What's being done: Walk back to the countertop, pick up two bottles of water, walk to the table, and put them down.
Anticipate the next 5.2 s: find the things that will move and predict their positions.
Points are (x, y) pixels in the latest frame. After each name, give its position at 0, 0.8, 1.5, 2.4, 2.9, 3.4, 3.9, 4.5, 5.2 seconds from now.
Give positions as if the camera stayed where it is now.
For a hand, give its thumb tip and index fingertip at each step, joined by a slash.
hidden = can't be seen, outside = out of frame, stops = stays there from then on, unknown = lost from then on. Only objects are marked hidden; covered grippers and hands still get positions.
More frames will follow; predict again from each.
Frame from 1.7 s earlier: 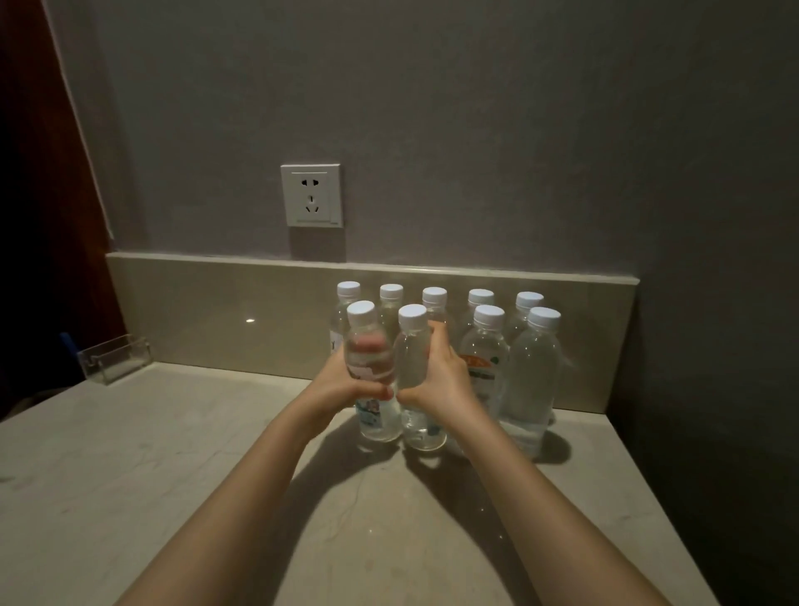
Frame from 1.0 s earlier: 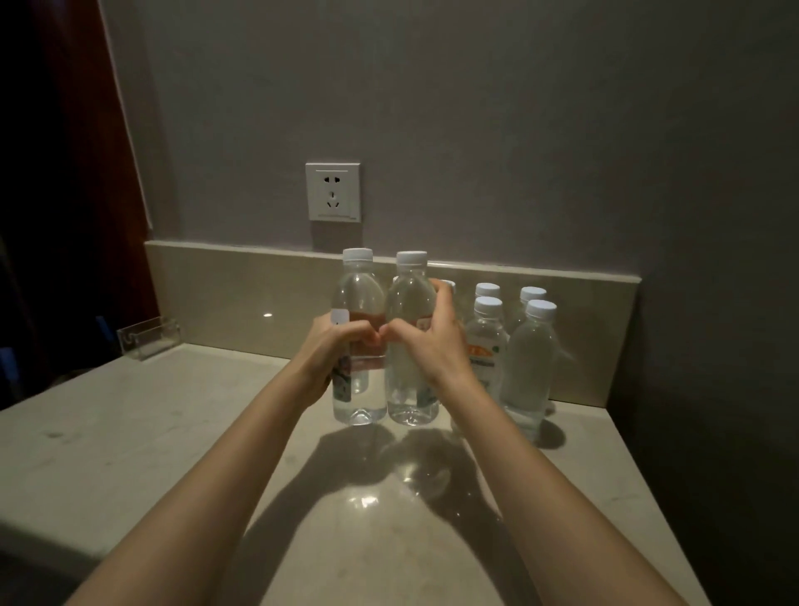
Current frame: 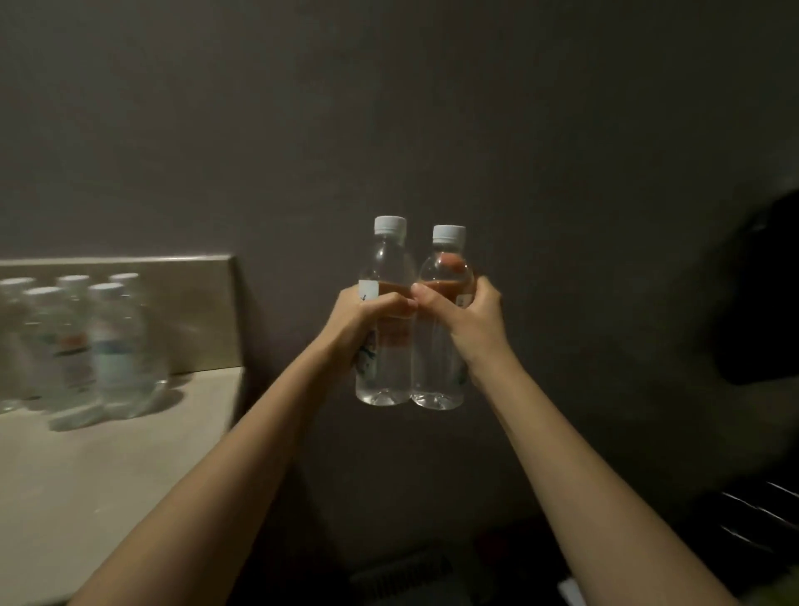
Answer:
clear water bottle with white cap: (386, 314) outside outside outside outside outside outside outside outside
clear water bottle with white cap: (442, 320) outside outside outside outside outside outside outside outside
left hand: (412, 310)/(421, 299) outside outside outside outside outside outside outside outside
right hand: (410, 289)/(435, 278) outside outside outside outside outside outside outside outside

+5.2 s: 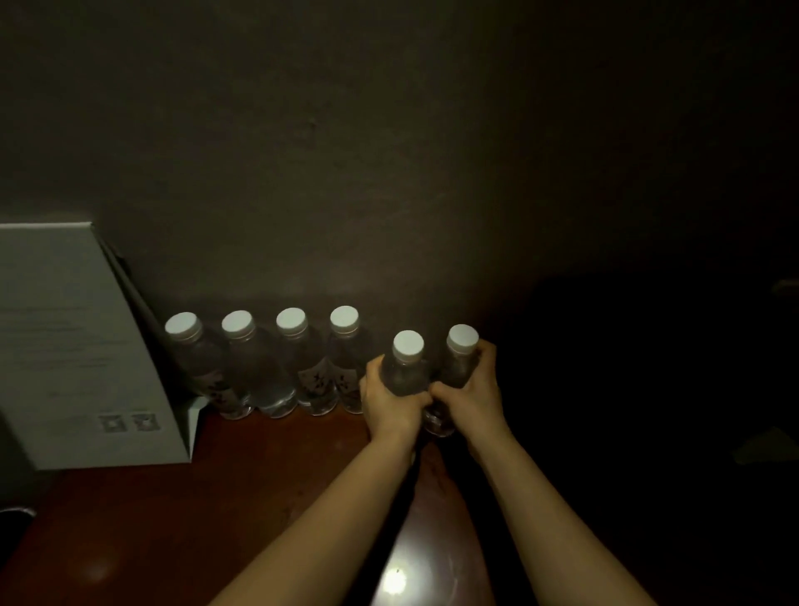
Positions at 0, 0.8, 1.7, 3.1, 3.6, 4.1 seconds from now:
clear water bottle with white cap: (404, 385) (392, 380) (399, 358) hidden hidden hidden
clear water bottle with white cap: (452, 381) (437, 378) (441, 352) hidden hidden hidden
left hand: (432, 393)/(397, 355) (416, 413)/(414, 396) (415, 388)/(416, 379) unknown
right hand: (429, 392)/(460, 342) (412, 401)/(454, 355) (417, 388)/(461, 344) unknown

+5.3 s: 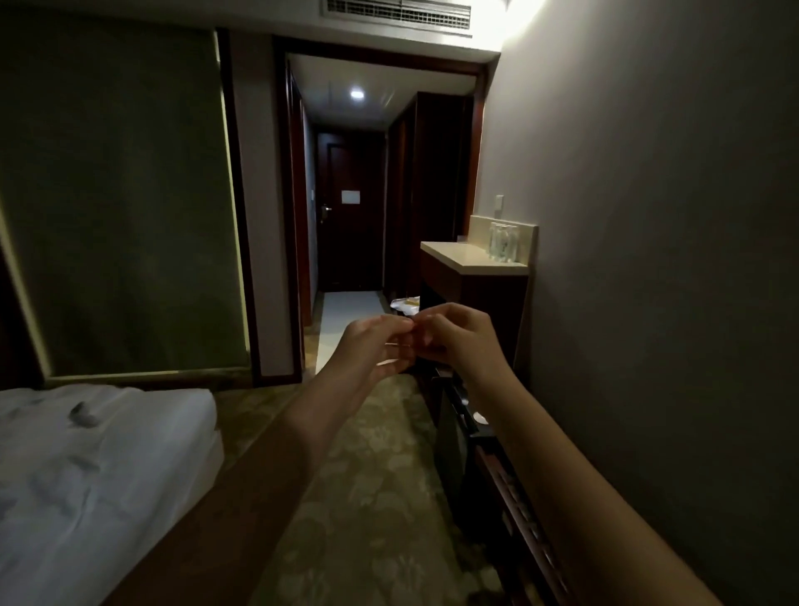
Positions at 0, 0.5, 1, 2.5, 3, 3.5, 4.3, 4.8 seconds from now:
water bottle with orange and white label: hidden hidden hidden (492, 242) (492, 242) (495, 245) (489, 241) (470, 258)
clear water bottle with white cap: hidden hidden hidden (500, 245) (500, 245) (501, 246) (490, 243) (458, 260)
left hand: (409, 325)/(416, 326) (391, 266)/(395, 265) (400, 242)/(404, 244) (476, 230)/(476, 231) (492, 242)/(490, 239) (495, 247)/(500, 243) (486, 238)/(493, 237) (460, 253)/(467, 252)
right hand: (423, 318)/(410, 322) (399, 259)/(394, 261) (409, 241)/(406, 243) (481, 228)/(478, 229) (498, 241)/(503, 240) (494, 247)/(506, 244) (487, 241)/(496, 241) (459, 257)/(470, 255)

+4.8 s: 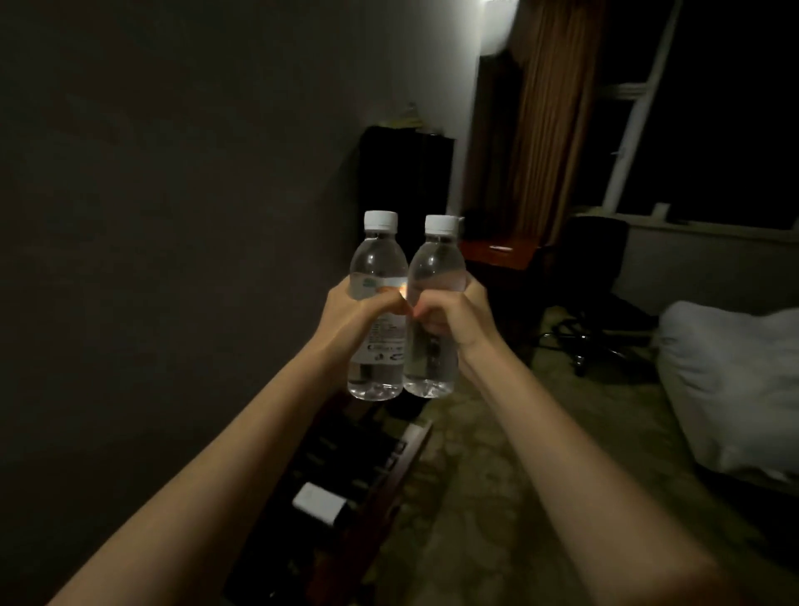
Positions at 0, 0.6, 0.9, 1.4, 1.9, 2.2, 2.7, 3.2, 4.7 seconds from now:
water bottle with orange and white label: (378, 307) (588, 253) (618, 244) (612, 225) (600, 211) (596, 208) (580, 201) (563, 192) (480, 218)
clear water bottle with white cap: (434, 309) (632, 259) (652, 250) (636, 230) (626, 211) (622, 207) (596, 202) (572, 194) (483, 217)
left hand: (407, 303)/(403, 286) (609, 250)/(607, 240) (633, 240)/(634, 230) (625, 220)/(622, 214) (610, 210)/(608, 203) (604, 205)/(601, 201) (587, 199)/(584, 194) (570, 190)/(565, 187) (483, 219)/(477, 214)
right hand: (410, 312)/(419, 280) (611, 253)/(619, 241) (641, 244)/(644, 235) (625, 226)/(629, 220) (616, 210)/(621, 205) (616, 204)/(618, 201) (591, 197)/(590, 197) (568, 190)/(566, 189) (483, 219)/(479, 214)

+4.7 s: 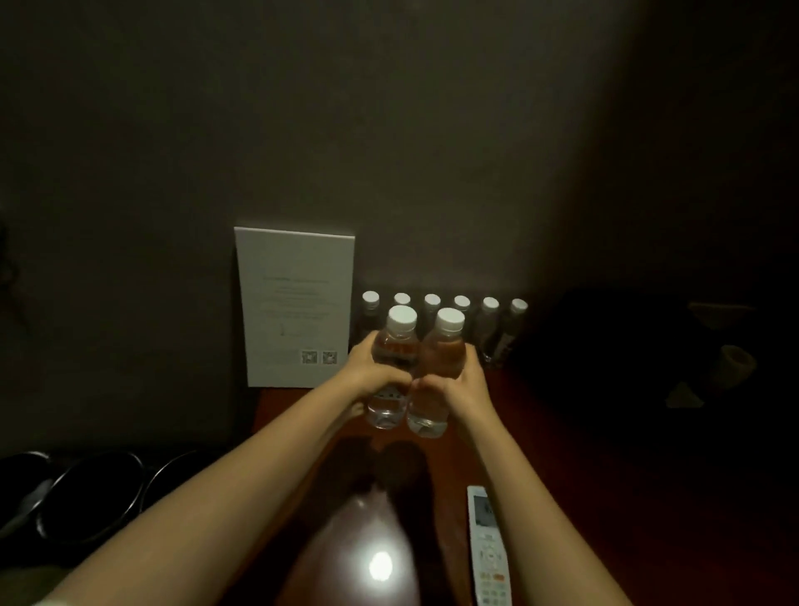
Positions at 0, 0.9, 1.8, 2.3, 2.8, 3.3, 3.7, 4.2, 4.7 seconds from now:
water bottle with orange and white label: (392, 369) (368, 361) (369, 353) (369, 353) hidden hidden hidden hidden hidden
clear water bottle with white cap: (437, 374) (399, 362) (401, 353) (401, 353) hidden hidden hidden hidden hidden
left hand: (412, 383)/(404, 341) (383, 372)/(368, 345) (377, 377)/(373, 376) (129, 388)/(138, 399) unknown
right hand: (414, 383)/(439, 347) (379, 371)/(402, 346) (384, 371)/(382, 376) (143, 386)/(125, 412) unknown

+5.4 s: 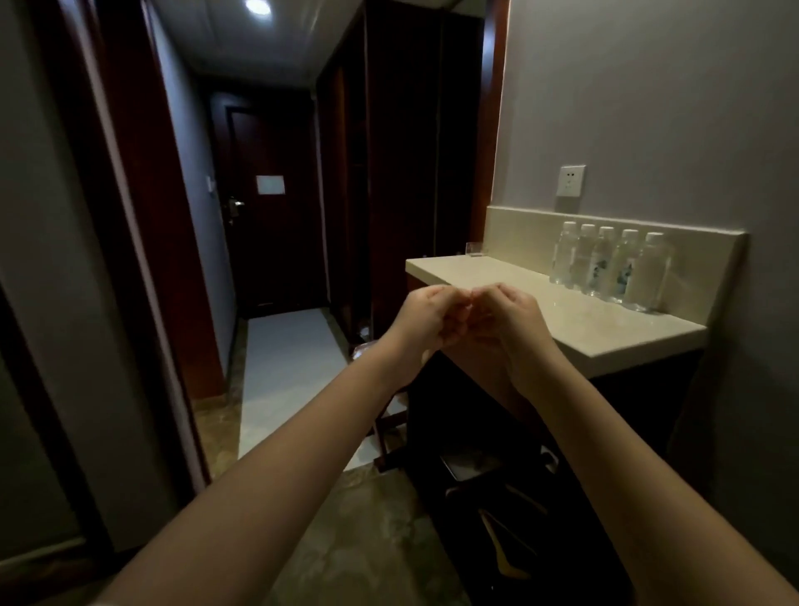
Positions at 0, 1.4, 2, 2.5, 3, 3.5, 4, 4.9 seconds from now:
water bottle with blue and white label: (563, 255) (563, 255) (563, 255) (563, 255) (562, 261) (544, 243) (561, 258) hidden
water bottle with blue and white label: (581, 259) (581, 259) (581, 259) (579, 259) (579, 266) (563, 248) (570, 262) hidden
left hand: (467, 295)/(475, 300) (512, 217)/(508, 217) (558, 224)/(558, 224) (570, 239)/(573, 235) (558, 267)/(565, 255) (544, 248)/(547, 235) (558, 247)/(572, 249) unknown
right hand: (468, 290)/(457, 300) (523, 221)/(517, 224) (580, 233)/(585, 232) (570, 242)/(595, 230) (559, 266)/(586, 251) (541, 246)/(567, 235) (554, 244)/(572, 240) unknown

